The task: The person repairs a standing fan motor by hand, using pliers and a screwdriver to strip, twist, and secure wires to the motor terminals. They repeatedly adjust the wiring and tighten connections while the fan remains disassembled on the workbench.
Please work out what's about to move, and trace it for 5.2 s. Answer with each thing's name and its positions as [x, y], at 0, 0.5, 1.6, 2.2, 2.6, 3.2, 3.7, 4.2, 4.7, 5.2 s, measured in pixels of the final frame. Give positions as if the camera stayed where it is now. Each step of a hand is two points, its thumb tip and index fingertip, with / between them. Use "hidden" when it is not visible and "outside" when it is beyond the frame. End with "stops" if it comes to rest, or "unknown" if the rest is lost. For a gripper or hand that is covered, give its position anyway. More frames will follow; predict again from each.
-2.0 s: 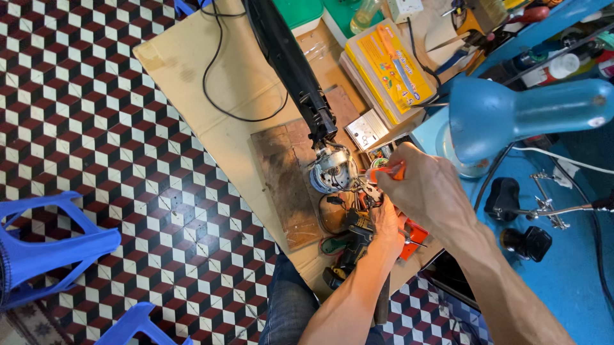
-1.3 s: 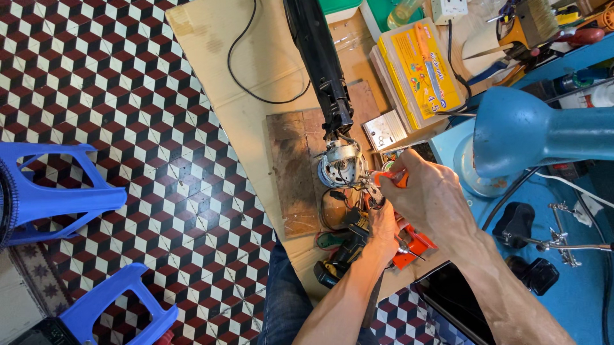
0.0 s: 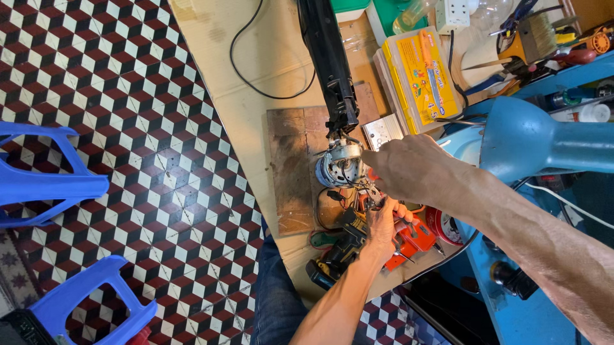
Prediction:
orange-handled screwdriver: [372, 174] [372, 174] [376, 164] [373, 153] [428, 198] [376, 328] [255, 193] [275, 107] [294, 78] [294, 78]
red-handled needle-nose pliers: [375, 197] [374, 197] [373, 195] [370, 190] [371, 187] [347, 334] [236, 191] [288, 94] [305, 48] [305, 48]
silver fan motor: [341, 165] [341, 165] [341, 165] [341, 165] [341, 165] [341, 165] [341, 165] [341, 165] [341, 165] [332, 150]
left hand: [397, 196]/[396, 209] [395, 199]/[398, 213] [395, 194]/[400, 200] [395, 186]/[397, 193] [386, 190]/[395, 201] [363, 301]/[353, 315] [262, 205]/[257, 204] [270, 117]/[265, 105] [275, 102]/[284, 88] [311, 132]/[354, 108]
right hand: [382, 181]/[380, 163] [376, 180]/[380, 167] [375, 170]/[381, 161] [373, 159]/[380, 154] [417, 198]/[430, 197] [367, 338]/[380, 324] [250, 295]/[301, 284] [242, 227]/[265, 229] [246, 196]/[264, 207] [278, 182]/[288, 184]

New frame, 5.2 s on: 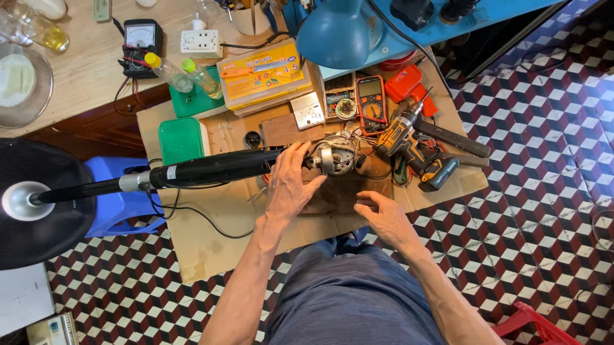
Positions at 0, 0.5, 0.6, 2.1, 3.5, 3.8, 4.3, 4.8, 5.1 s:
silver fan motor: [335, 156] [349, 163] [345, 167] [327, 168] [333, 165] [336, 167] [323, 177] [321, 184] [332, 186]
left hand: [321, 178]/[305, 143] [334, 188]/[327, 155] [338, 187]/[335, 149] [321, 182]/[321, 142] [309, 186]/[308, 162] [294, 195]/[292, 179] [303, 177]/[311, 175] [305, 185]/[314, 180] [321, 185]/[326, 181]
right hand: [358, 207]/[360, 196] [358, 193]/[355, 192] [354, 195]/[351, 193] [346, 189]/[347, 174] [338, 162]/[335, 159] [338, 165]/[334, 160] [323, 178]/[328, 162] [360, 193]/[356, 187] [366, 195]/[361, 205]

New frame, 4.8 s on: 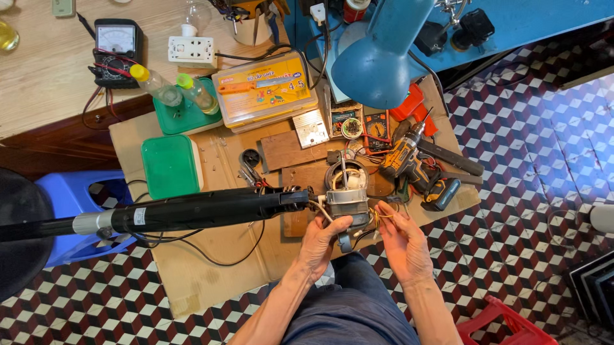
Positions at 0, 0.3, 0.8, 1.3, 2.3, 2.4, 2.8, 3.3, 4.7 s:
silver fan motor: [347, 208] [355, 205] [363, 202] [362, 197] stops
left hand: [347, 221]/[348, 210] [356, 213]/[354, 206] [364, 213]/[359, 206] [365, 210]/[358, 204] [366, 208]/[350, 200] [366, 209]/[349, 200] [367, 209]/[348, 201] [366, 209]/[345, 201] [361, 208]/[349, 202]
right hand: [397, 218]/[388, 210] [390, 212]/[385, 221] [365, 150]/[359, 158] [352, 157]/[355, 161] [349, 153]/[353, 159] [352, 153]/[350, 160] [346, 154]/[355, 160] stops

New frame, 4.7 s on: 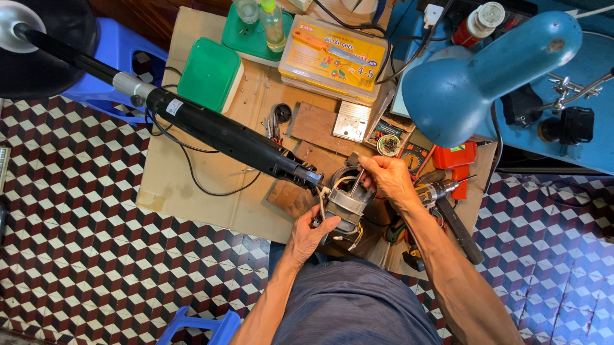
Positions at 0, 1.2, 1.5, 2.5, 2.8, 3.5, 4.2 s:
red-handled needle-nose pliers: [272, 130] [272, 130] [272, 130] [272, 130] [272, 130] [271, 134] [372, 197]
left hand: [336, 220]/[333, 207] [336, 209]/[329, 211] [338, 211]/[332, 211] [350, 218]/[342, 209] [347, 217]/[344, 206] [349, 222]/[339, 202] [337, 213]/[332, 205]
right hand: [362, 160]/[361, 173] [463, 234]/[466, 229] [447, 217]/[447, 214] [398, 192]/[398, 181] [317, 145]/[317, 139] [275, 134]/[282, 142] [392, 182]/[354, 177]

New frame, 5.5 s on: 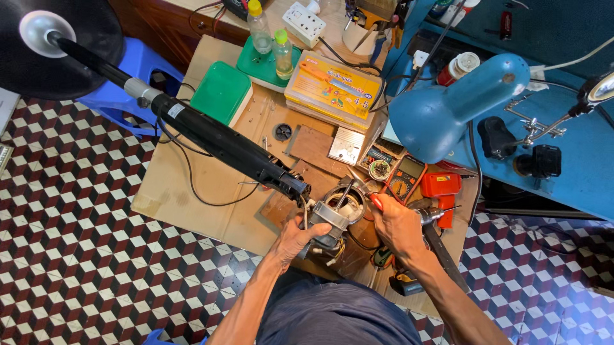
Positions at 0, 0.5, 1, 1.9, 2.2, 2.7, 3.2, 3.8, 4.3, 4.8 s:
red-handled needle-nose pliers: [370, 196] [380, 171] [382, 169] [339, 191] stops
left hand: [324, 230]/[318, 221] [322, 232]/[319, 223] [321, 234]/[317, 226] [316, 239]/[310, 225] [316, 240]/[308, 226] [316, 239]/[308, 226] [316, 242]/[310, 229] stops
right hand: [373, 204]/[373, 200] [381, 184]/[379, 178] [377, 183]/[370, 176] [346, 194]/[335, 192] [341, 194]/[343, 202] [344, 193]/[340, 197] [359, 177]/[352, 187] [348, 190]/[348, 200] [354, 170]/[368, 206] [352, 182]/[356, 205]

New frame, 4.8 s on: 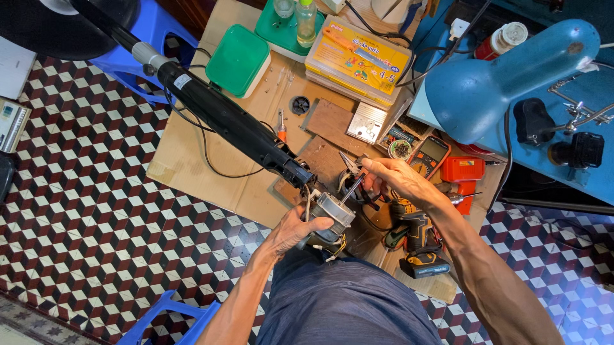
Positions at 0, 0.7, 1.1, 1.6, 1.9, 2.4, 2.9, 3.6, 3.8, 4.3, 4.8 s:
red-handled needle-nose pliers: [355, 172] [354, 173] [353, 172] [353, 171] [351, 171] [351, 174] [353, 174] [371, 238] [368, 241] [382, 253] [281, 193]
silver fan motor: [332, 216] [331, 216] [331, 216] [331, 214] [330, 213] [332, 209] [339, 200] [349, 195] stops
left hand: [326, 226]/[319, 211] [325, 225]/[317, 212] [325, 226]/[315, 213] [326, 221]/[317, 211] [325, 221]/[316, 207] [329, 217]/[322, 208] [336, 204]/[328, 200] [349, 195]/[336, 198] [350, 198]/[330, 200] [318, 193]/[314, 186] [287, 200]/[301, 211]
right hand: [366, 163]/[369, 187] [358, 180]/[361, 192] [357, 180]/[360, 192] [355, 176]/[360, 187] [354, 172]/[358, 183] [367, 163]/[365, 177] [359, 189]/[366, 173] [370, 238]/[374, 231] [368, 242]/[370, 234] [379, 259]/[377, 246] [262, 233]/[261, 237]

